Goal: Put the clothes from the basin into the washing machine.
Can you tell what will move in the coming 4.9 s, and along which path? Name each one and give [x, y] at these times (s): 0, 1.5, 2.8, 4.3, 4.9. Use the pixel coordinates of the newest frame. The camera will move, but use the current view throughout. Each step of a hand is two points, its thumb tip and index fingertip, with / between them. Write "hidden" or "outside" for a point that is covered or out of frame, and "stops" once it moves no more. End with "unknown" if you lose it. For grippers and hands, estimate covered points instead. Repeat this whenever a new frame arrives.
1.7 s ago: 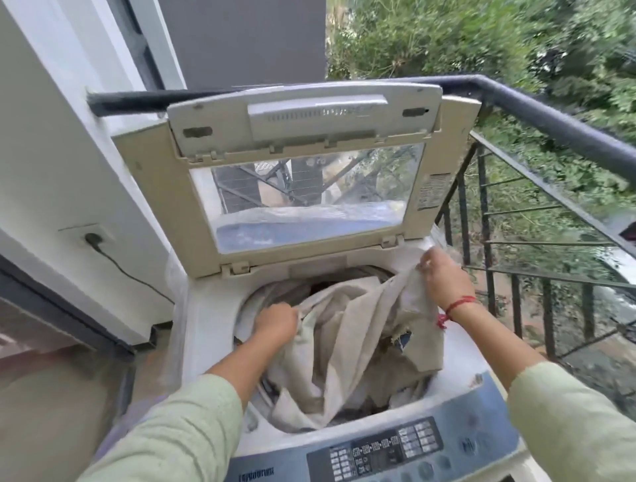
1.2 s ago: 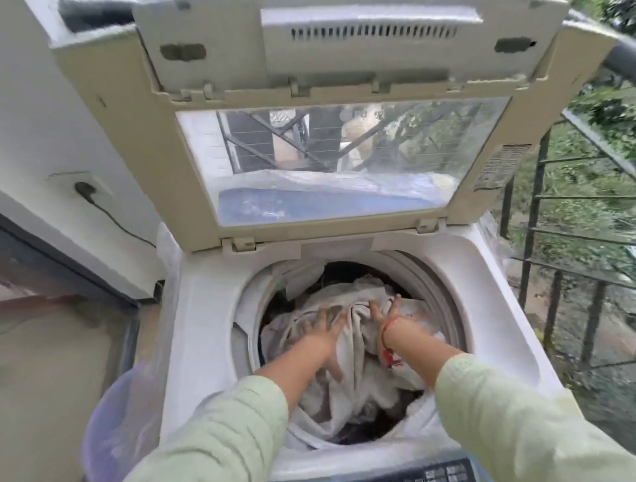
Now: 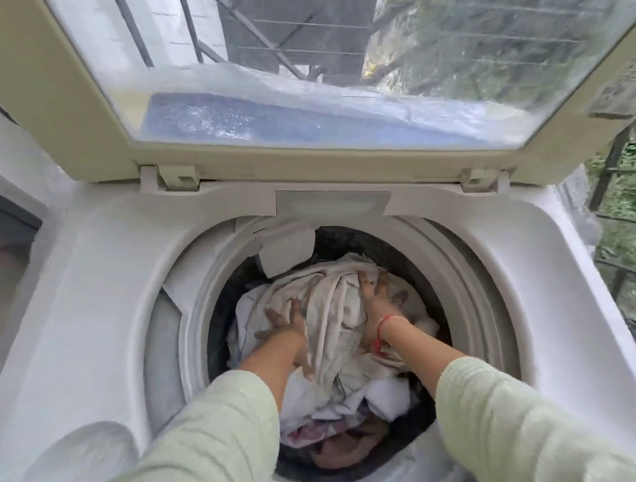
large beige cloth: [333, 318] hidden hidden [283, 295] [283, 295]
brown checkered cloth: [127, 401] [127, 401] outside [423, 362] [316, 388]
left hand: [311, 375]/[292, 299] outside outside [173, 306]/[178, 256] [139, 328]/[150, 294]
right hand: [364, 331]/[362, 270] outside outside [451, 237]/[417, 220] [350, 348]/[342, 280]

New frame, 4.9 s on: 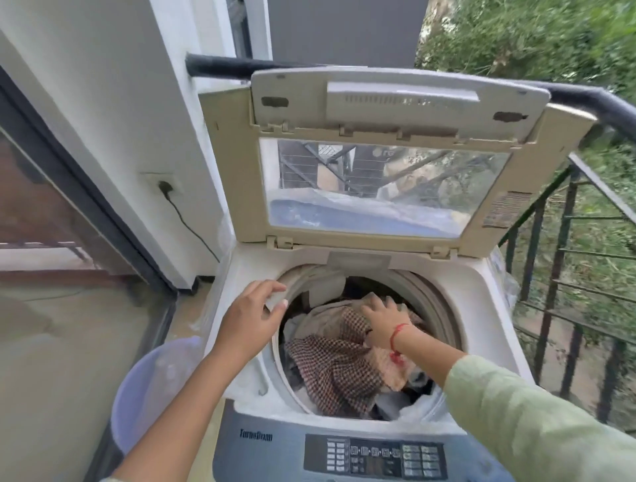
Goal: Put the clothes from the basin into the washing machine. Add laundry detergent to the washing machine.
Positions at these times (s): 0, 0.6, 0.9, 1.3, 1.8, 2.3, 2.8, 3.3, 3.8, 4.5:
brown checkered cloth: [343, 363] [351, 349] [363, 358] stops
left hand: [285, 300]/[286, 290] [295, 313]/[296, 299] [315, 287]/[313, 267] [341, 162]/[337, 127] [358, 98]/[329, 49] [349, 117]/[329, 50] [316, 169]/[302, 100] [183, 364]/[108, 292] outside unknown
right hand: [364, 345]/[361, 306] [353, 373]/[349, 318] [368, 318]/[364, 287] [425, 146]/[441, 101] [415, 86]/[441, 51] [418, 83]/[436, 68] [422, 86]/[446, 67] [318, 266]/[337, 234] outside unknown

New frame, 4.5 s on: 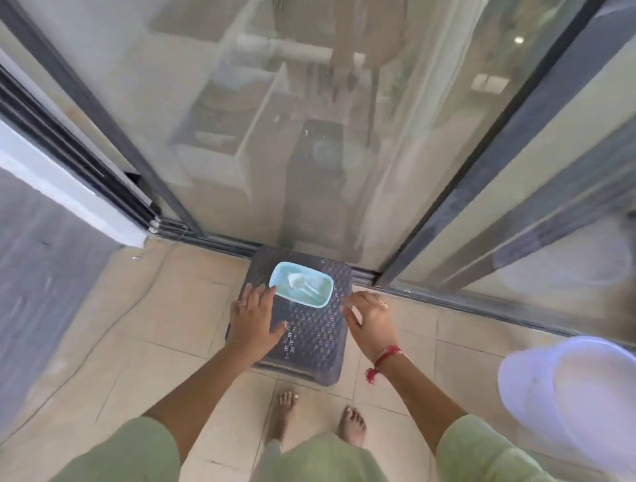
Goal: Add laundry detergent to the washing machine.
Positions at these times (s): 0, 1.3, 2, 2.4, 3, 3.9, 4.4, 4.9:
mint detergent scoop: [300, 283] [296, 291] [308, 282] [306, 289] [351, 289] hidden hidden hidden
left hand: [285, 316]/[271, 282] [266, 310]/[257, 284] [265, 298]/[257, 271] [272, 301]/[266, 275] [296, 276]/[295, 243] unknown
right hand: [344, 306]/[342, 307] [296, 293]/[298, 294] [315, 293]/[314, 296] [313, 302]/[314, 303] [359, 313]/[356, 314] unknown

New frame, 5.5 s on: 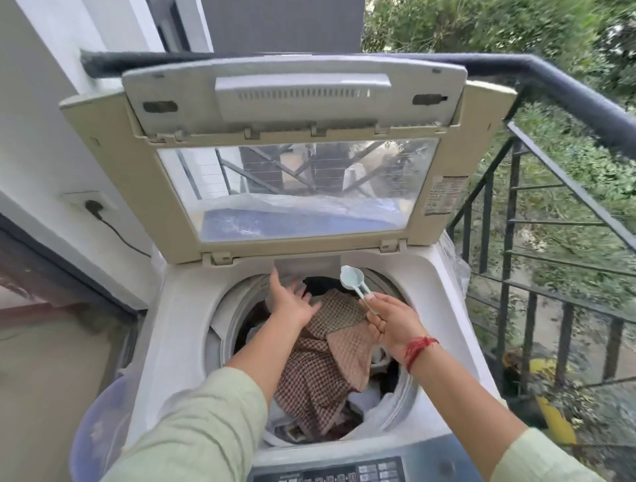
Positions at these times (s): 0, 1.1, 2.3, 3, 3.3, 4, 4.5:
mint detergent scoop: [354, 280] [356, 264] [319, 267] [356, 268] [359, 263] stops
left hand: [279, 263]/[303, 277] [292, 262]/[314, 272] [275, 276]/[310, 281] [273, 284]/[270, 286] [295, 280]/[276, 274] [301, 260]/[275, 267] [302, 251]/[282, 259]
right hand: [365, 298]/[363, 295] [365, 284]/[365, 280] [342, 274]/[339, 278] [355, 288]/[350, 285] [354, 282]/[346, 278] [348, 275]/[335, 270] [347, 269]/[330, 266]

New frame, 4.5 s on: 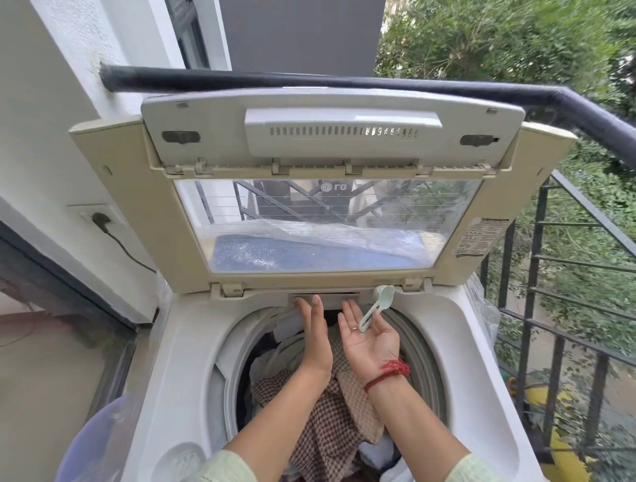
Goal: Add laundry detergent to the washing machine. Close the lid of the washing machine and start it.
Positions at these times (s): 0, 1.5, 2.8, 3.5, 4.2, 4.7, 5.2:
mint detergent scoop: [381, 301] outside hidden hidden hidden hidden hidden
left hand: [323, 294]/[297, 293] outside unknown
right hand: [367, 309]/[348, 303] outside unknown

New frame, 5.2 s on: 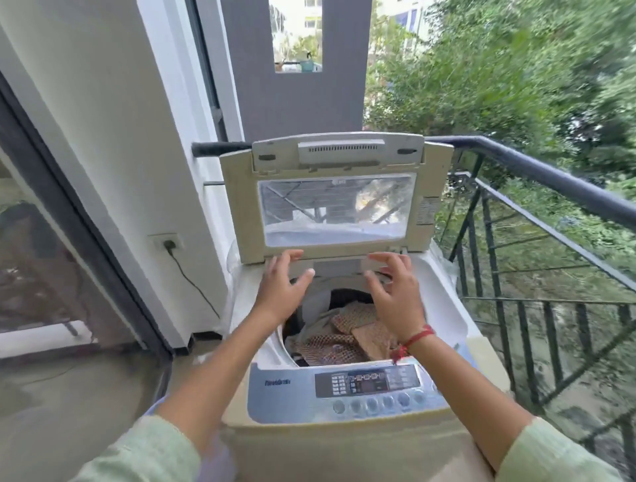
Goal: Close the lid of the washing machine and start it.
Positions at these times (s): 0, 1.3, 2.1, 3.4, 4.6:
washing machine lid: [337, 199] [335, 198] [347, 272] [352, 295] [352, 295]
left hand: [310, 268]/[302, 252] [337, 131]/[319, 137] [363, 319]/[333, 313] [355, 385]/[336, 337] outside
right hand: [367, 271]/[368, 258] [347, 128]/[358, 131] [369, 316]/[388, 309] [371, 373]/[371, 328] outside

